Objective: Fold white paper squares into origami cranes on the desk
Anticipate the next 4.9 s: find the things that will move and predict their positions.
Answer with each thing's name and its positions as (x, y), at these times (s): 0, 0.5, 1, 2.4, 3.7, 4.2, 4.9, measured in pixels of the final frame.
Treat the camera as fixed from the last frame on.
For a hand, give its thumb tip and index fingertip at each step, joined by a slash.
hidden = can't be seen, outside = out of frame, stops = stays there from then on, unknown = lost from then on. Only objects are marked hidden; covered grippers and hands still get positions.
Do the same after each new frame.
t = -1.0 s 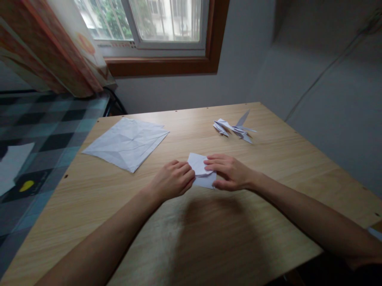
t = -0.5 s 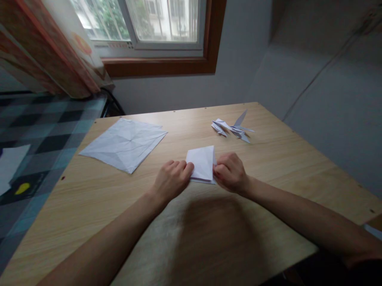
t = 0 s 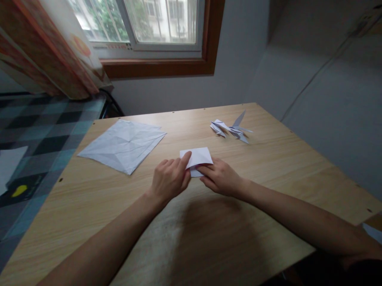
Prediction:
left hand: (187, 169)/(191, 153) (188, 176)/(190, 169) (185, 169)/(186, 167) (190, 168)/(190, 163) (195, 174)/(199, 172) (194, 173)/(196, 173) (195, 174)/(201, 171)
right hand: (201, 177)/(197, 172) (204, 173)/(201, 177) (202, 177)/(204, 175) (196, 186)/(191, 167) (204, 164)/(207, 165) (206, 159)/(201, 166) (198, 149)/(204, 147)

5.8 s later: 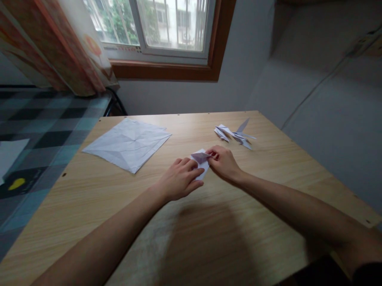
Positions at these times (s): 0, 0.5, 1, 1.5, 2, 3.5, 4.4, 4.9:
small white folded origami paper: (201, 162) (202, 169) (202, 168) (201, 172) (195, 171) (195, 166) (196, 167) (197, 171)
left hand: (202, 183)/(202, 175) (194, 174)/(198, 172) (196, 176)/(197, 171) (193, 172)/(194, 170) (188, 166)/(183, 167) (187, 167)/(186, 158) (193, 179)/(193, 169) (190, 176)/(193, 174)
right hand: (209, 157)/(205, 157) (210, 170)/(201, 167) (213, 197)/(205, 189) (210, 166)/(200, 164) (200, 165)/(202, 164) (203, 165)/(200, 151) (205, 183)/(199, 175) (201, 182)/(202, 180)

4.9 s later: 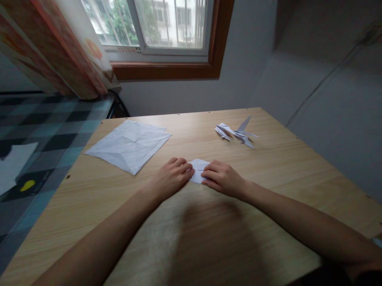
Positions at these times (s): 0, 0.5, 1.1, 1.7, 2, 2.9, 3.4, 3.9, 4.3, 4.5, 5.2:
small white folded origami paper: (198, 171) (199, 171) (202, 171) (201, 171) (200, 171) (201, 173) (196, 169) (201, 173) (203, 171) (204, 171) (206, 172)
left hand: (191, 176)/(194, 174) (197, 174)/(191, 178) (194, 180)/(199, 177) (196, 183)/(198, 175) (195, 180)/(197, 174) (195, 175)/(193, 172) (190, 170)/(194, 165) (197, 184)/(196, 184) (201, 177)/(195, 180) (200, 177)/(197, 176) (201, 183)/(204, 180)
right hand: (202, 182)/(203, 180) (204, 173)/(205, 176) (213, 175)/(209, 179) (204, 165)/(198, 159) (203, 165)/(200, 167) (201, 172)/(199, 167) (199, 167)/(201, 171) (208, 181)/(205, 182) (209, 176)/(211, 179) (210, 174)/(208, 175) (210, 167)/(205, 162)

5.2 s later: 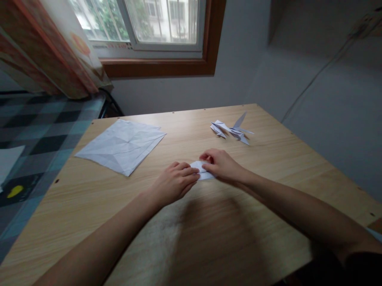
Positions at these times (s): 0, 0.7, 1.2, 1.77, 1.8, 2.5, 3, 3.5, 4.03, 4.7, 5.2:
small white folded origami paper: (202, 171) (200, 173) (202, 173) (200, 176) (200, 175) (185, 158) (181, 153) (177, 150) (173, 154) (174, 155) (184, 164)
left hand: (196, 182)/(200, 179) (194, 181)/(199, 177) (194, 181)/(199, 178) (190, 174)/(192, 173) (189, 173)/(190, 171) (186, 161)/(172, 154) (185, 161)/(184, 161) (188, 162)/(188, 158) (186, 163)/(184, 158) (186, 160)/(185, 158) (180, 156)/(171, 152)
right hand: (205, 166)/(200, 161) (203, 167)/(199, 171) (212, 174)/(205, 177) (202, 173)/(196, 166) (201, 173)/(197, 167) (183, 157)/(193, 152) (187, 159)/(187, 160) (187, 165)/(179, 161) (191, 161)/(184, 159) (187, 158)/(185, 157) (186, 158)/(191, 150)

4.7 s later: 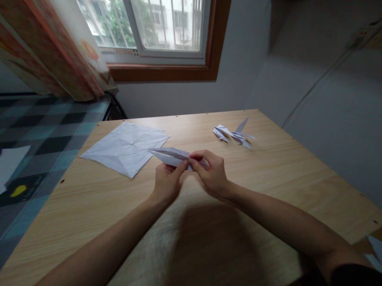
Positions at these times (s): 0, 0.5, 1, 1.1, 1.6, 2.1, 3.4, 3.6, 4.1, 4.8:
small white folded origami paper: (178, 158) (187, 166) (191, 168) (191, 168) (189, 166) (190, 168) (193, 173) (199, 170) (183, 165) (185, 170)
left hand: (189, 162)/(188, 161) (184, 159)/(174, 155) (184, 167)/(186, 161) (184, 171)/(186, 161) (189, 165)/(187, 164) (187, 164)/(177, 163) (186, 159)/(183, 162) (184, 160)/(181, 159) (184, 159)/(177, 159) (185, 163)/(185, 157)
right hand: (191, 160)/(189, 160) (190, 161)/(195, 153) (196, 166)/(191, 159) (195, 166)/(192, 159) (191, 167)/(197, 165) (191, 164)/(197, 154) (189, 170)/(198, 168) (193, 162)/(200, 162) (190, 172)/(185, 169) (194, 171)/(187, 163)

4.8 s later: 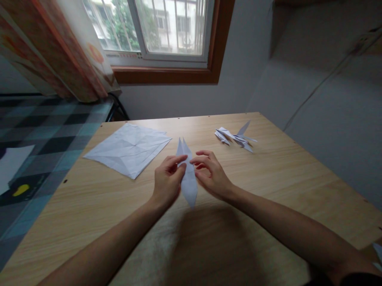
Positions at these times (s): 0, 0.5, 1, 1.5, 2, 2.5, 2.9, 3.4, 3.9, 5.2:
small white folded origami paper: (187, 172) (192, 172) (193, 166) (193, 157) (195, 164) (194, 162) (194, 166) (194, 170) (189, 167) (193, 170)
left hand: (187, 165)/(187, 159) (185, 169)/(188, 165) (190, 173)/(190, 170) (191, 170)/(184, 168) (193, 172)/(190, 164) (193, 169)/(183, 161) (201, 180)/(189, 167) (198, 179)/(194, 163) (193, 169)/(190, 169) (190, 165)/(187, 175)
right hand: (196, 174)/(189, 165) (194, 173)/(196, 169) (193, 175)/(195, 170) (192, 170)/(200, 166) (196, 166)/(198, 167) (192, 171)/(196, 167) (193, 179)/(198, 166) (194, 178)/(193, 171) (203, 164)/(202, 154) (185, 187)/(188, 173)

